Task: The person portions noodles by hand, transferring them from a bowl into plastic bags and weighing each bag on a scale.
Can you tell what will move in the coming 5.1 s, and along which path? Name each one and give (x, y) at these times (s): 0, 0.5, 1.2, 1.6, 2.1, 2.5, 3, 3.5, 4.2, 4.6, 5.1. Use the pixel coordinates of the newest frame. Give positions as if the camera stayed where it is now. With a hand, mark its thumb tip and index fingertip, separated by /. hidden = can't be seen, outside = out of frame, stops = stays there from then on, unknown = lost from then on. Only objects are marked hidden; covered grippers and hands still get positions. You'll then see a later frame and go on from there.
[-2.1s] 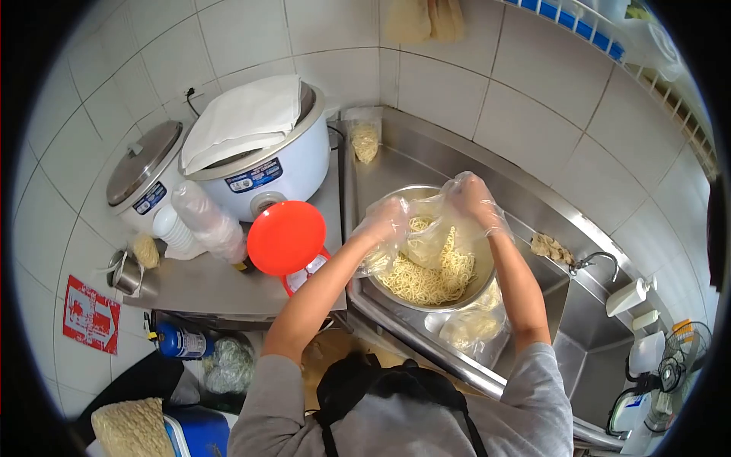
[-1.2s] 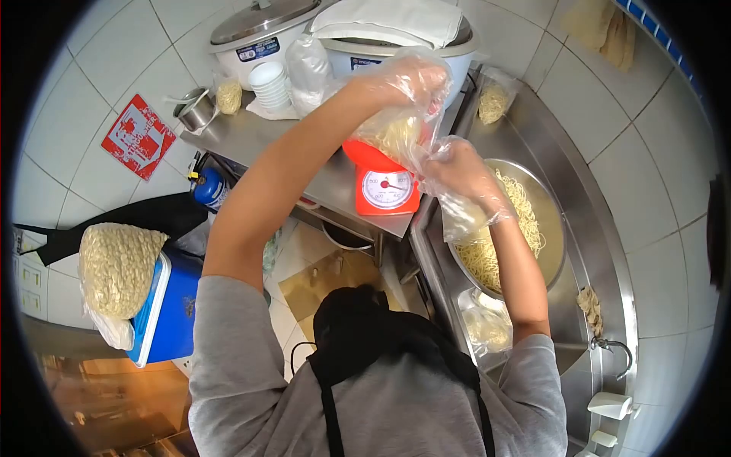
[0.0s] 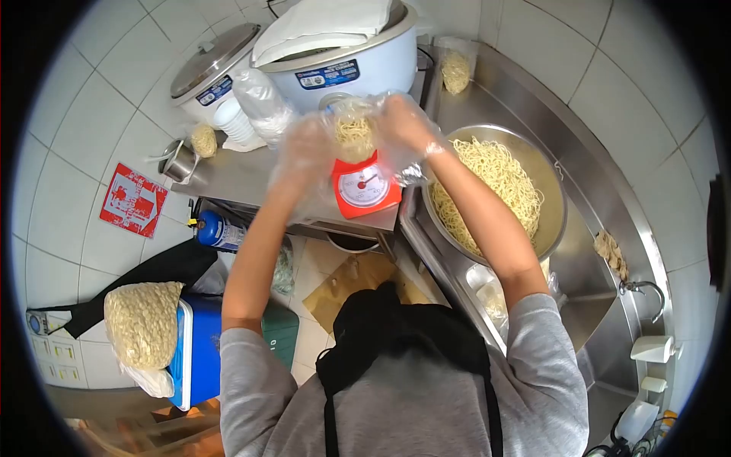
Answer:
clear plastic bag of noodles: (354, 134) (356, 131) (350, 123) (344, 123) (358, 136) (370, 141) (363, 132) (352, 127) (371, 139) (351, 135) (351, 135)
left hand: (327, 125)/(323, 119) (334, 128)/(335, 112) (322, 105)/(326, 87) (323, 98)/(330, 80) (353, 120)/(340, 105) (360, 145)/(349, 129) (367, 129)/(363, 114) (333, 99)/(331, 90) (362, 132)/(363, 102) (370, 212)/(371, 208) (363, 239)/(367, 249)
right hand: (367, 110)/(373, 96) (382, 112)/(384, 115) (363, 89)/(371, 83) outside unknown

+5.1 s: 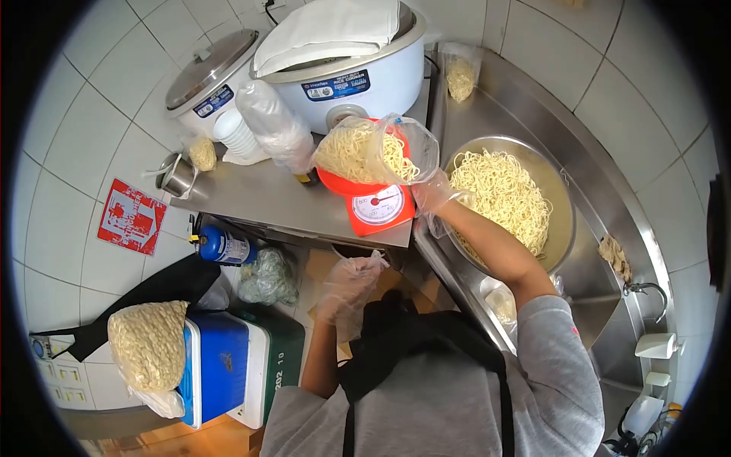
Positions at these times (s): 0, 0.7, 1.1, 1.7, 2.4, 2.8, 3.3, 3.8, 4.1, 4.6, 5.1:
clear plastic bag of noodles: (364, 154) (364, 154) (364, 154) (364, 154) (364, 154) (364, 154) (364, 154) (357, 143) (354, 124) (368, 141) (383, 157)
left hand: (383, 261)/(386, 270) (428, 215)/(427, 208) (431, 202)/(429, 199) (430, 210)/(427, 198) (430, 191)/(425, 187) (493, 179)/(480, 171) (401, 182)/(395, 171) (350, 138)/(339, 134) (328, 117)/(323, 106) (347, 126)/(338, 123) (373, 167)/(365, 151)
right hand: (410, 182)/(408, 174) (474, 173)/(473, 172) (505, 193)/(502, 191) (496, 263)/(490, 253) (510, 267)/(510, 256) (500, 264)/(499, 259) (437, 167)/(427, 154) (375, 121)/(379, 116) (369, 82)/(378, 76) outside unknown

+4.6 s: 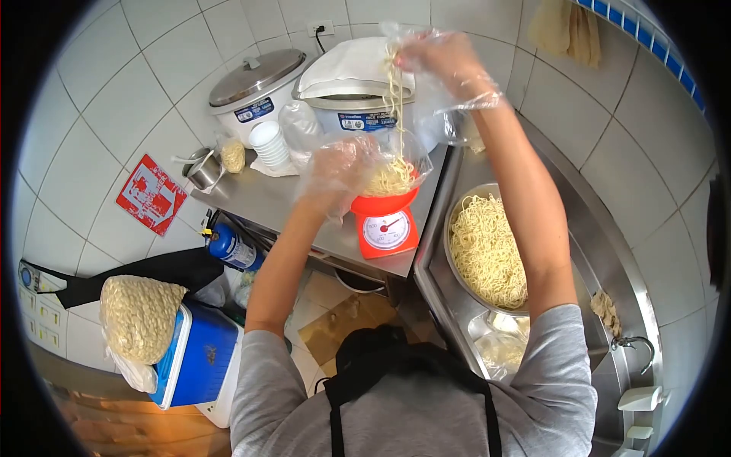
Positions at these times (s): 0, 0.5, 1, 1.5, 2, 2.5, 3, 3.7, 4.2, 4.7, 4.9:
clear plastic bag of noodles: (387, 173) (398, 187) (398, 186) (400, 180) (397, 180) (397, 186) (397, 186) (403, 182) (380, 166) (359, 150) (370, 165)
pinch of noodle strands: hidden hidden hidden hidden hidden hidden hidden (574, 130) (397, 80) hidden hidden
left hand: (372, 156)/(365, 153) (388, 193)/(384, 179) (359, 229)/(358, 216) (375, 185)/(372, 177) (376, 202)/(372, 189) (368, 216)/(364, 200) (393, 210)/(393, 195) (401, 196)/(399, 185) (375, 137)/(377, 124) (343, 107)/(351, 98) (358, 140)/(367, 127)
right hand: (403, 47)/(406, 49) outside (500, 203)/(504, 197) (425, 158)/(434, 164) (436, 181)/(440, 178) (498, 258)/(498, 255) (514, 237)/(518, 235) (591, 72)/(589, 80) (399, 42)/(407, 46) (392, 122)/(404, 116) (407, 142)/(417, 141)

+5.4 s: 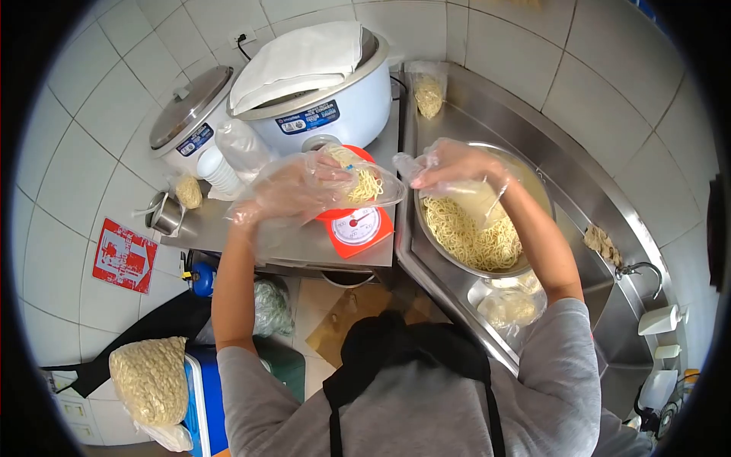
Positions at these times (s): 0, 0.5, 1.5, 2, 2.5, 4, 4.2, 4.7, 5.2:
clear plastic bag of noodles: (352, 181) (372, 182) (372, 182) (361, 174) hidden (328, 170) (346, 183) (353, 185) (332, 178)
pinch of noodle strands: hidden hidden (535, 98) (548, 69) hidden hidden hidden hidden hidden
left hand: (335, 192)/(341, 179) (329, 208)/(325, 199) (362, 200)/(364, 185) (353, 196)/(349, 189) unknown
right hand: (418, 186)/(429, 179) (482, 196)/(491, 199) (549, 65)/(546, 67) outside unknown

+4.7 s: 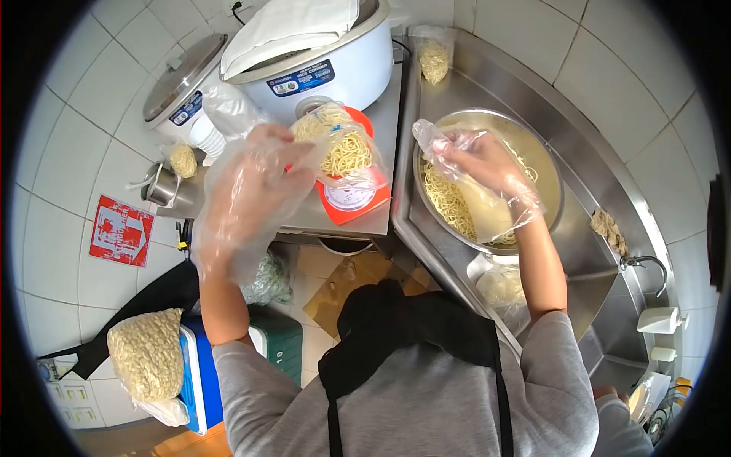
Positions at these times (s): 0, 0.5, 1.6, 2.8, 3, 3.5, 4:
clear plastic bag of noodles: (337, 144) (320, 139) (294, 113) (325, 135) (324, 137) stops
left hand: (310, 174)/(312, 144) (290, 174)/(283, 155) (248, 107)/(243, 99) (292, 141)/(286, 130) (275, 165)/(270, 146) (254, 178)/(252, 157) (307, 159)/(293, 153)
right hand: (434, 146)/(436, 141) (360, 129)/(378, 124) (336, 54)/(347, 73) (359, 115)/(355, 95) (387, 108)/(382, 78) (433, 85)/(433, 69) (346, 111)/(355, 103)

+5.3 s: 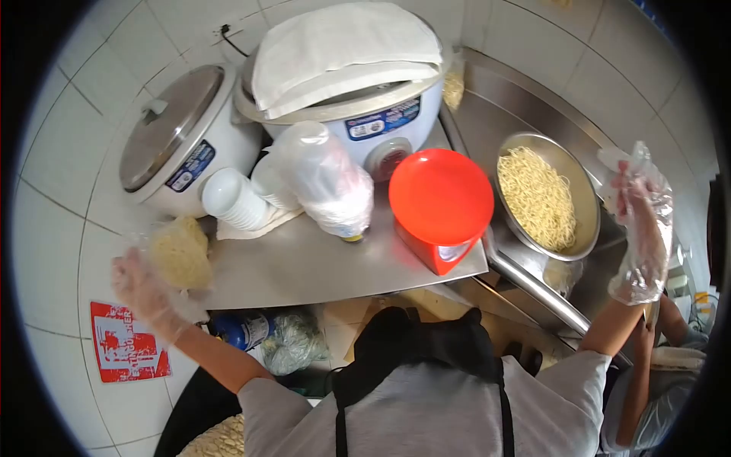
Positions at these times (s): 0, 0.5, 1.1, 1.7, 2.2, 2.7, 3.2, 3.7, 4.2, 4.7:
clear plastic bag of noodles: (179, 251) (477, 192) (461, 171) (474, 200) (471, 200) (262, 346) (197, 249) (208, 250) (208, 250) hidden
left hand: (137, 252)/(137, 253) (458, 95)/(434, 123) (465, 148)/(452, 164) (456, 257)/(442, 230) (455, 251)/(463, 224) (185, 324)/(186, 313) (178, 232)/(172, 227) (176, 275)/(143, 281) (336, 275)/(295, 264) (307, 142)/(295, 125)
right hand: (626, 183)/(620, 162) (507, 231)/(471, 160) (476, 170)/(466, 153) (538, 165)/(529, 152) (551, 169)/(541, 158) (552, 166)/(546, 158) (522, 187)/(513, 175) (516, 179)/(511, 177) (521, 219)/(507, 193) (525, 223)/(515, 193)

